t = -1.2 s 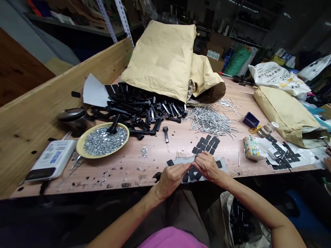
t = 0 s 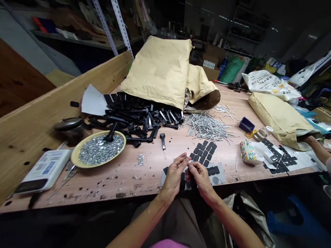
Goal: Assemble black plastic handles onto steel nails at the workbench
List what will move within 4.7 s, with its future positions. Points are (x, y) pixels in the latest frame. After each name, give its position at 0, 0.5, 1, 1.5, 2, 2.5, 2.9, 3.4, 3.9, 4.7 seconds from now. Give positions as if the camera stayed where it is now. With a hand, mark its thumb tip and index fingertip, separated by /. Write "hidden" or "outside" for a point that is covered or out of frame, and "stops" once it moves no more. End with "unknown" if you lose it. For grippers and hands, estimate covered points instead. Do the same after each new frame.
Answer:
black plastic handle with nail: (187, 176) (226, 159) (225, 153) (220, 159) (226, 163) hidden hidden hidden hidden hidden
black plastic handle with nail: (163, 142) (163, 142) (163, 142) (163, 142) (163, 142) (174, 142) (176, 172) (133, 182) (125, 200) hidden
left hand: (189, 160)/(190, 160) (187, 163)/(183, 156) (179, 160)/(172, 152) (180, 158)/(172, 150) (170, 147)/(163, 146) (171, 150)/(171, 151) (169, 172)/(171, 177) (126, 160)/(133, 164) (131, 162)/(137, 160) (144, 161)/(154, 157)
right hand: (189, 166)/(185, 169) (211, 147)/(210, 150) (206, 152)/(206, 157) (204, 154)/(205, 159) (208, 159)/(207, 163) (246, 201)/(244, 187) (186, 170)/(177, 167) (150, 161)/(151, 168) (149, 149)/(146, 153) (146, 155)/(152, 153)

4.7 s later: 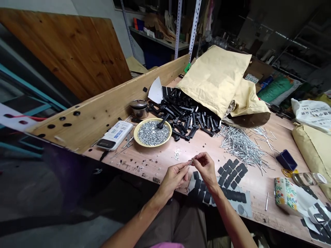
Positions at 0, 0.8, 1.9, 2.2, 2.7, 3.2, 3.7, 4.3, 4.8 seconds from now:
black plastic handle with nail: hidden (172, 212) (172, 190) (180, 213) (180, 207) (180, 201) (180, 196) stops
left hand: (192, 166)/(193, 162) (203, 181)/(203, 179) (203, 183)/(205, 183) (209, 190)/(206, 196) (213, 188)/(212, 187) (214, 190)/(213, 192) (213, 188)/(212, 188) (210, 191)/(212, 189) (210, 189)/(213, 186)
right hand: (192, 159)/(196, 159) (204, 176)/(200, 175) (208, 180)/(205, 181) (214, 191)/(206, 187) (218, 186)/(211, 183) (218, 189)/(211, 185) (218, 185)/(212, 183) (218, 189)/(212, 188) (219, 187)/(213, 188)

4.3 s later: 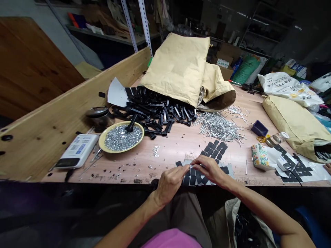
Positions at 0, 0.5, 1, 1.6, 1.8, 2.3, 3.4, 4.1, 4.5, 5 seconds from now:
black plastic handle with nail: (155, 183) (155, 181) (162, 195) (159, 181) (161, 181) (161, 180) hidden (159, 202) (140, 192) (139, 189)
left hand: (186, 170)/(190, 168) (185, 168)/(190, 165) (191, 167)/(194, 174) (189, 164)/(193, 162) (190, 166)/(194, 164) (191, 167)/(195, 169) (194, 167)/(196, 172) (175, 163)/(177, 165) (149, 158)/(155, 160) (151, 155)/(158, 157)
right hand: (192, 166)/(190, 167) (191, 163)/(190, 167) (196, 166)/(190, 166) (195, 160)/(191, 162) (194, 161)/(193, 163) (197, 165)/(196, 169) (198, 166)/(196, 167) (182, 161)/(180, 161) (167, 151)/(165, 151) (166, 142)/(161, 143)

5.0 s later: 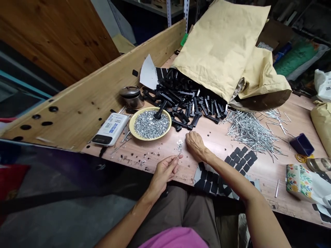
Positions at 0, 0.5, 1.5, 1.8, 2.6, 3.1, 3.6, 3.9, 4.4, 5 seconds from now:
black plastic handle with nail: (165, 192) (177, 196) (186, 207) (188, 210) hidden hidden hidden (190, 192) (192, 188) (213, 191)
left hand: (181, 158)/(183, 156) (200, 164)/(202, 160) (216, 178)/(215, 168) (221, 183)/(219, 176) (227, 187)/(224, 183) (229, 188)/(227, 184) (229, 189)/(227, 186) (224, 185)/(226, 183) (226, 188)/(228, 184) (227, 186)/(231, 185)
right hand: (191, 140)/(186, 139) (200, 157)/(206, 155) (220, 172)/(215, 171) (223, 180)/(216, 176) (230, 186)/(219, 180) (233, 184)/(223, 181) (235, 187)/(224, 182) (232, 185)/(224, 181) (230, 181)/(226, 187) (233, 182)/(226, 179)

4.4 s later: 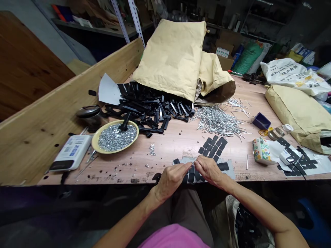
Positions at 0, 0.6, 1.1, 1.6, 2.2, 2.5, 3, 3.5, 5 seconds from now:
black plastic handle with nail: (157, 177) (178, 174) (194, 172) (211, 166) (226, 160) (232, 159) hidden hidden hidden
left hand: (189, 168)/(193, 166) (191, 166)/(196, 165) (197, 156)/(198, 155) (200, 156)/(198, 152) (194, 147)/(190, 144) (198, 148)/(193, 144) (201, 157)/(196, 150) (191, 148)/(189, 144) (171, 119)/(177, 122)
right hand: (194, 162)/(195, 170) (194, 161)/(192, 162) (197, 160)/(192, 161) (221, 145)/(219, 147) unknown

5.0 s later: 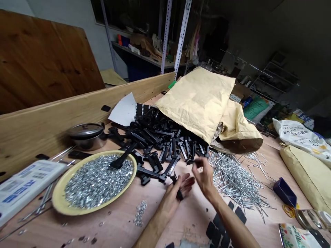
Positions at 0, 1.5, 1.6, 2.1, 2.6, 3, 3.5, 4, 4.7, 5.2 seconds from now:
bunch of black plastic handles: (177, 188) (169, 182) (169, 182) (165, 177) (175, 181) (183, 184) (186, 190) (189, 193) (192, 196) (200, 201)
steel nail: hidden hidden hidden hidden hidden hidden (215, 163) (208, 184) hidden hidden
steel nail: hidden hidden hidden hidden hidden hidden hidden hidden (205, 165) (218, 204)
left hand: (184, 175)/(189, 176) (178, 174)/(177, 173) stops
right hand: (194, 164)/(192, 160) (184, 166)/(182, 169) (185, 155)/(186, 154) (176, 181)/(175, 181) (197, 155)/(193, 152) (213, 170)/(211, 172) (214, 163)/(212, 161) (209, 182)/(209, 182) (209, 168)/(206, 172) (226, 205)/(215, 202)

